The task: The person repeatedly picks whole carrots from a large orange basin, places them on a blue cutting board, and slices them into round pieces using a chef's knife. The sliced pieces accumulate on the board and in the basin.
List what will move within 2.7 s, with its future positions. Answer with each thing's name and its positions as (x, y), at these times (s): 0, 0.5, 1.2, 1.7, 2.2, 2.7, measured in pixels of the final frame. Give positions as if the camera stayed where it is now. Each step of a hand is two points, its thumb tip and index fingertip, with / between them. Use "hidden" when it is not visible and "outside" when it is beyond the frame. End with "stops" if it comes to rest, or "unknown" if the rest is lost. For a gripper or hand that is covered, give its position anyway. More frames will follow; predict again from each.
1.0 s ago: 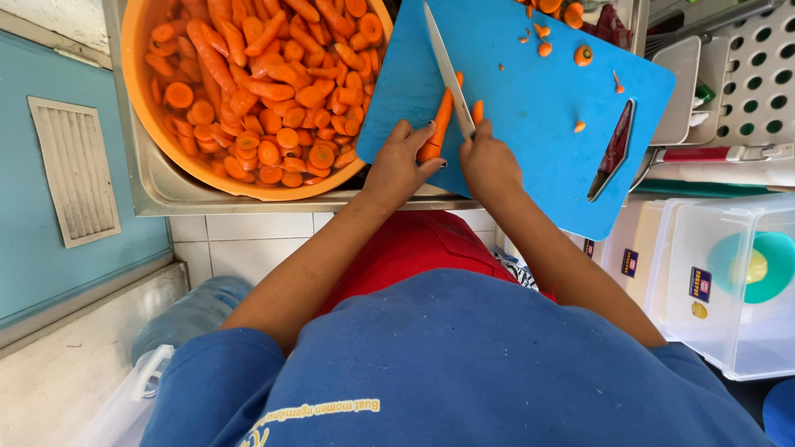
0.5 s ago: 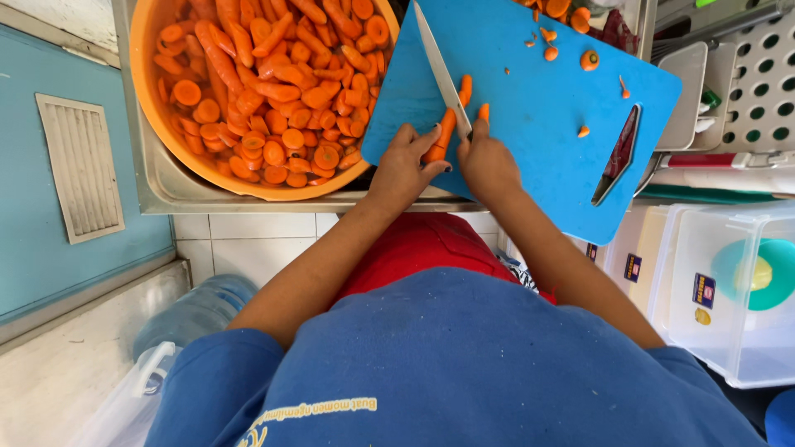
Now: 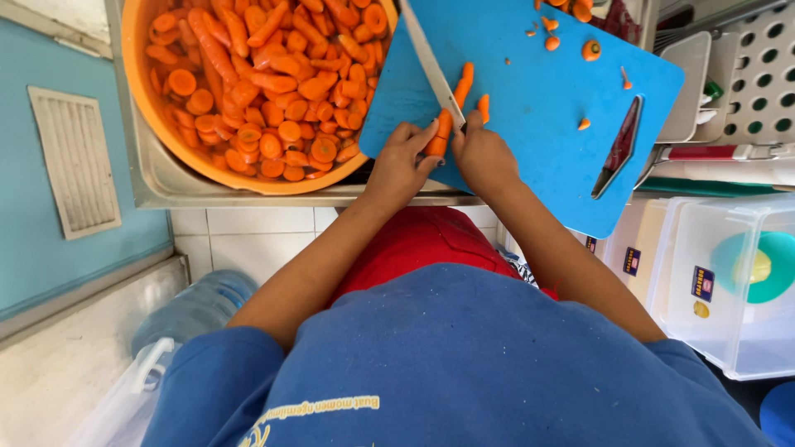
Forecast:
chef's knife: (439, 81) (436, 104) (442, 129) (440, 130) (444, 119) (452, 134)
left hand: (442, 154)/(435, 121) (435, 153)/(427, 132) (435, 146)/(425, 140) (437, 145)/(424, 142) (432, 144)/(429, 143) (429, 145)/(431, 146)
right hand: (460, 131)/(469, 130) (456, 150)/(470, 149) (468, 183)/(479, 180) (468, 183)/(477, 182) (466, 172)/(479, 169) (472, 183)/(480, 177)

